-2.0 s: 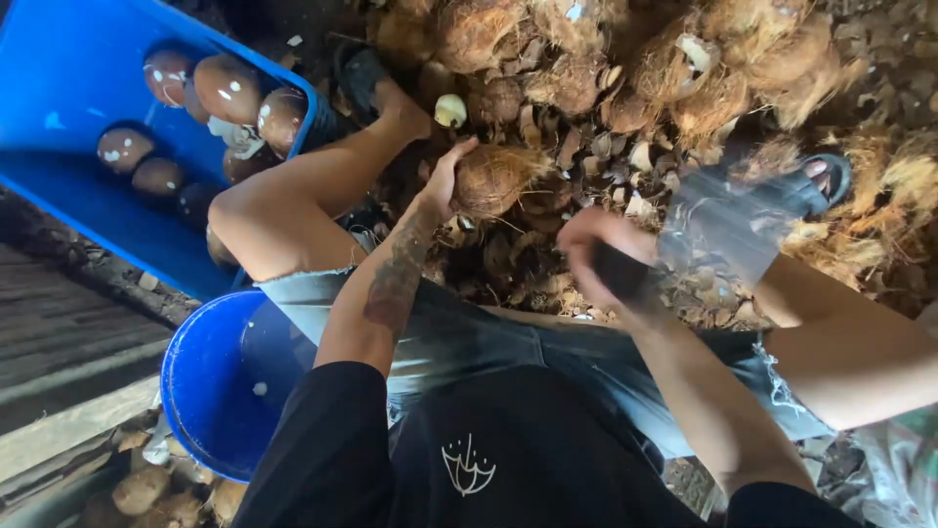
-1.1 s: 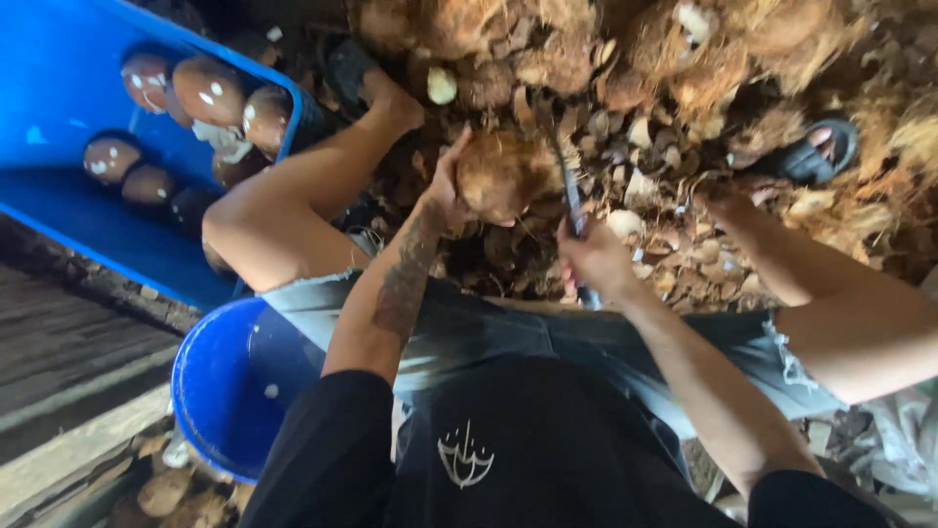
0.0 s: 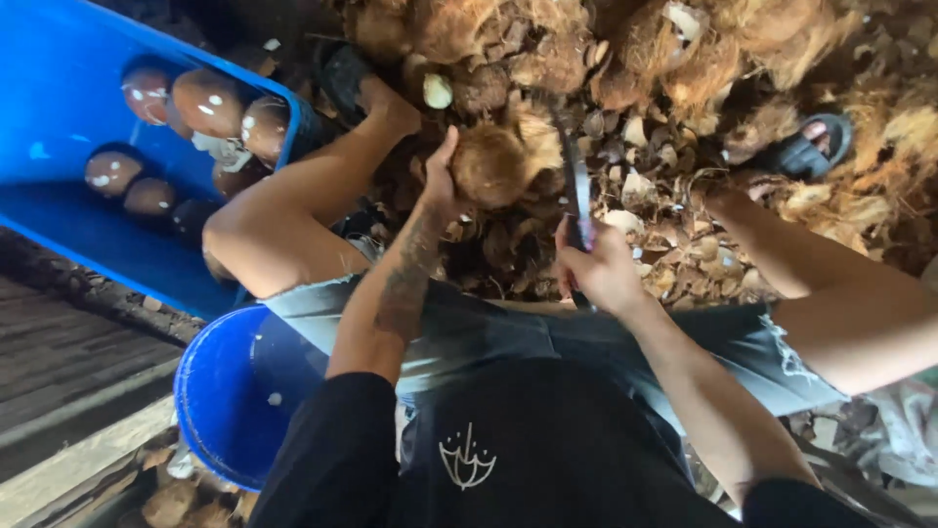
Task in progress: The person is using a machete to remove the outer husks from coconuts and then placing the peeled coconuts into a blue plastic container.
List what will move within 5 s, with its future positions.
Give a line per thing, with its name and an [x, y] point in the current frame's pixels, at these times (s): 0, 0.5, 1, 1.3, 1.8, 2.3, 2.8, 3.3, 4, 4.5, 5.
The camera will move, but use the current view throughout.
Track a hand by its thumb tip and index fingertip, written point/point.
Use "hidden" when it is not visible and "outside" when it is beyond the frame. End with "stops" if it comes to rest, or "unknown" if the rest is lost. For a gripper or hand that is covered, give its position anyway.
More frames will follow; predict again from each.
curved machete: [575, 183] [556, 204] [547, 181] [660, 131] [656, 121] [816, 137] [906, 147] [709, 158] [562, 216] [536, 219] [530, 208]
round brown coconut: [490, 166] [491, 172] [487, 176] [493, 168] [529, 223] [500, 150] [493, 158] [488, 163] stops
clump of husk fibers: [538, 139] [545, 143] [561, 157] [579, 150] [589, 182] hidden hidden hidden hidden hidden hidden
left hand: [462, 122]/[489, 130] [467, 120]/[490, 129] [465, 129]/[489, 137] [471, 116]/[512, 134] [532, 199]/[563, 197] [462, 112]/[519, 122] [469, 120]/[510, 141] [464, 127]/[495, 137] [468, 123]/[487, 128] [480, 127]/[494, 134] [484, 125]/[494, 132]
right hand: [554, 250]/[555, 270] [554, 261]/[554, 269] [554, 251]/[552, 259] [539, 197]/[606, 147] [563, 199]/[586, 176] [912, 105]/[919, 84] [842, 174]/[898, 167] [643, 178]/[662, 174] [554, 276]/[555, 282] [540, 278]/[548, 299] [542, 278]/[535, 279]

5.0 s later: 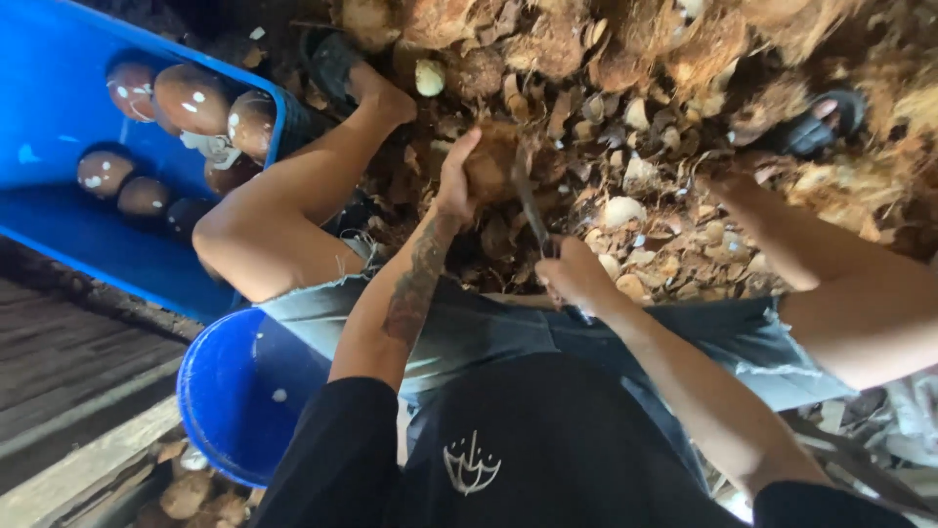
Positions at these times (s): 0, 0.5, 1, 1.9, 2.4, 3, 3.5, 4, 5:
curved machete: [531, 205] [580, 217] [692, 191] [553, 208] [826, 282] [814, 287] [653, 161] [590, 158] [533, 209]
round brown coconut: [492, 161] [484, 151] [484, 154] [486, 158] [476, 151] [480, 159] [483, 151] [481, 148] [478, 164]
left hand: [480, 121]/[492, 126] [459, 118]/[484, 126] [449, 112]/[478, 118] [459, 124]/[478, 127] [450, 121]/[473, 126] [467, 126]/[474, 139] [468, 130]/[470, 124] [456, 117]/[477, 116] [450, 121]/[477, 130]
right hand: [544, 276]/[538, 277] [543, 253]/[551, 248] [574, 235]/[573, 245] [551, 267]/[551, 273] [578, 271]/[581, 272] [580, 266]/[587, 267] [581, 241]/[578, 254] [580, 234]/[571, 242] [552, 268]/[556, 264]

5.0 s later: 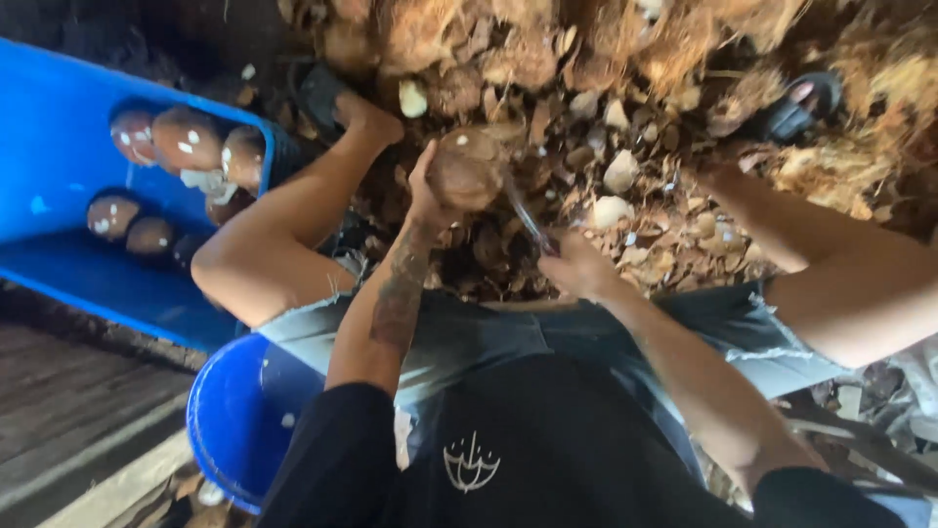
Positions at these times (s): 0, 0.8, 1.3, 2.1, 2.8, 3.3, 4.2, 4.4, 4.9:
curved machete: [522, 210] [554, 210] [510, 209] [546, 208] [538, 209] [543, 258] [624, 146] [540, 189] [498, 190]
round brown coconut: [466, 170] [460, 160] [462, 163] [477, 157] [474, 161] [460, 155] [459, 157] [468, 169] [469, 150]
left hand: [435, 131]/[463, 137] [420, 128]/[459, 128] [430, 128]/[459, 129] [439, 128]/[473, 126] [444, 135]/[468, 125] [423, 122]/[455, 116] [437, 119]/[462, 121] [460, 140]/[462, 138] [442, 128]/[469, 119]
right hand: [546, 267]/[550, 263] [554, 268]/[555, 273] [531, 267]/[536, 274] [546, 262]/[546, 263] [534, 270]/[539, 282] [533, 259]/[538, 267] [556, 238]/[557, 248] [540, 246]/[541, 252] [482, 275]/[489, 276]

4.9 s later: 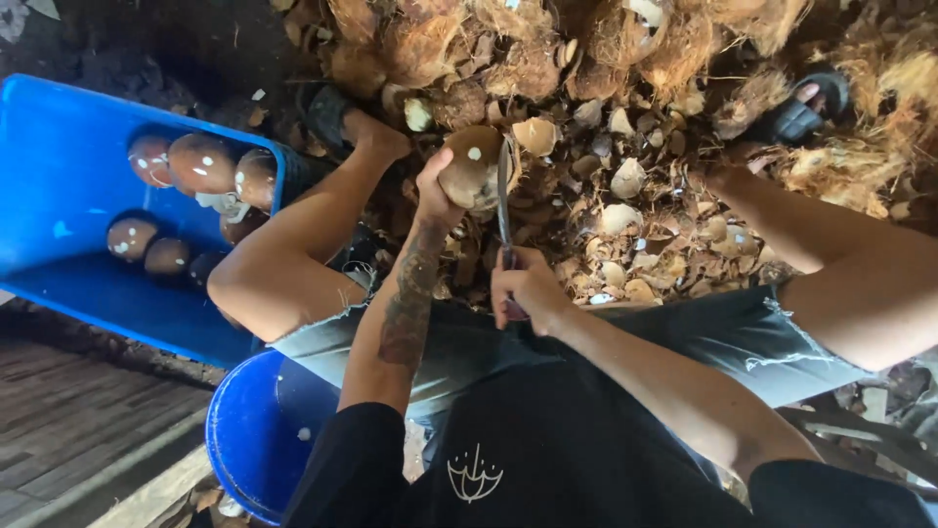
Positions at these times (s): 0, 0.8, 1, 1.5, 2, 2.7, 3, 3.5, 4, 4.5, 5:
curved machete: [504, 205] [557, 204] [688, 187] [556, 180] [549, 223] [520, 211] [538, 202] [513, 203] [630, 188] [578, 152] [525, 214]
left hand: [447, 147]/[473, 137] [430, 129]/[455, 123] [454, 135]/[464, 143] [445, 123]/[466, 126] [459, 146]/[470, 148] [453, 162]/[458, 132] [450, 147]/[475, 135] [441, 138]/[439, 128] [440, 135]/[460, 140] [426, 125]/[459, 125] [461, 149]/[478, 153]
right hand: [491, 289]/[497, 290] [559, 269]/[562, 278] [563, 276]/[574, 289] [551, 256]/[557, 274] [549, 273]/[553, 286] [539, 288]/[548, 292] [516, 273]/[521, 278] [535, 265]/[539, 256] [539, 255]/[533, 246] [566, 235]/[559, 228] [551, 280]/[547, 279]

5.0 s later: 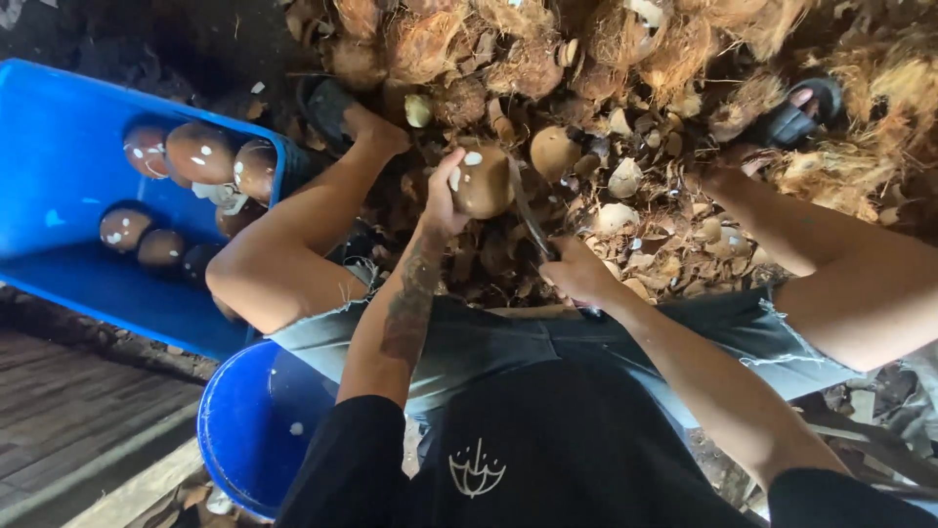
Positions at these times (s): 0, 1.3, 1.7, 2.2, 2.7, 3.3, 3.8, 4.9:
curved machete: [528, 213] [548, 191] [504, 220] [498, 233] [519, 203] [573, 176] [572, 169] [576, 183]
round brown coconut: [481, 180] [479, 168] [486, 187] [485, 190] [487, 186] [498, 176] [486, 199] [198, 208]
left hand: [466, 146]/[483, 151] [443, 133]/[493, 142] [473, 156]/[489, 167] [469, 151]/[490, 166] [478, 146]/[481, 166] [465, 138]/[508, 137] [475, 161]/[490, 182] [150, 285]/[168, 281]
right hand: [551, 279]/[547, 277] [552, 252]/[550, 245] [530, 280]/[538, 243] [541, 281]/[542, 255] [542, 262]/[541, 240] [569, 225]/[577, 204] [569, 221]/[597, 183] [221, 235]/[170, 215]

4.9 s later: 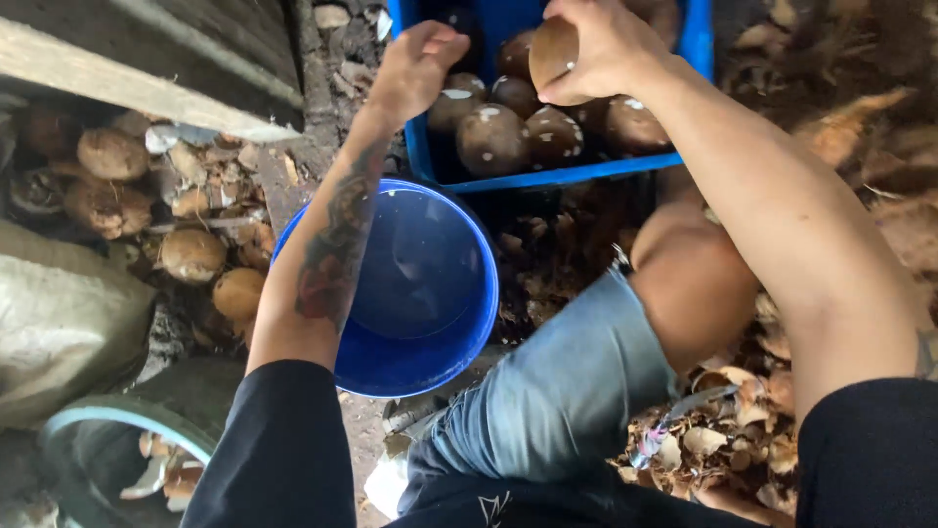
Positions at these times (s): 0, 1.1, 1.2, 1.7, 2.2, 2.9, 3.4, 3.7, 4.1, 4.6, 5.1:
curved machete: [689, 408] [689, 408] [689, 408] [689, 408] [685, 403] [726, 438] outside [710, 440] outside [784, 458] [718, 491]
round brown coconut: [569, 56] [550, 67] stops
coconut with long fibrous tuft: hidden hidden hidden [805, 237] [799, 233] [750, 271] [755, 364] [674, 359] [671, 355] [719, 377] [729, 413]
left hand: [464, 41]/[462, 47] outside outside [753, 257]/[759, 207] [755, 249]/[806, 194] [765, 265]/[748, 224] [791, 337]/[774, 331] [709, 354]/[696, 338] [708, 335]/[685, 327] [762, 332]/[744, 330] [753, 372]/[726, 358]
right hand: [548, 100]/[551, 23] [790, 65]/[810, 71] [879, 138]/[872, 152] [645, 437]/[654, 429] [628, 442]/[643, 430] [667, 431]/[659, 440] outside [659, 449]/[643, 453] [705, 480]/[706, 478] [691, 435]/[696, 433] [808, 478]/[809, 440]

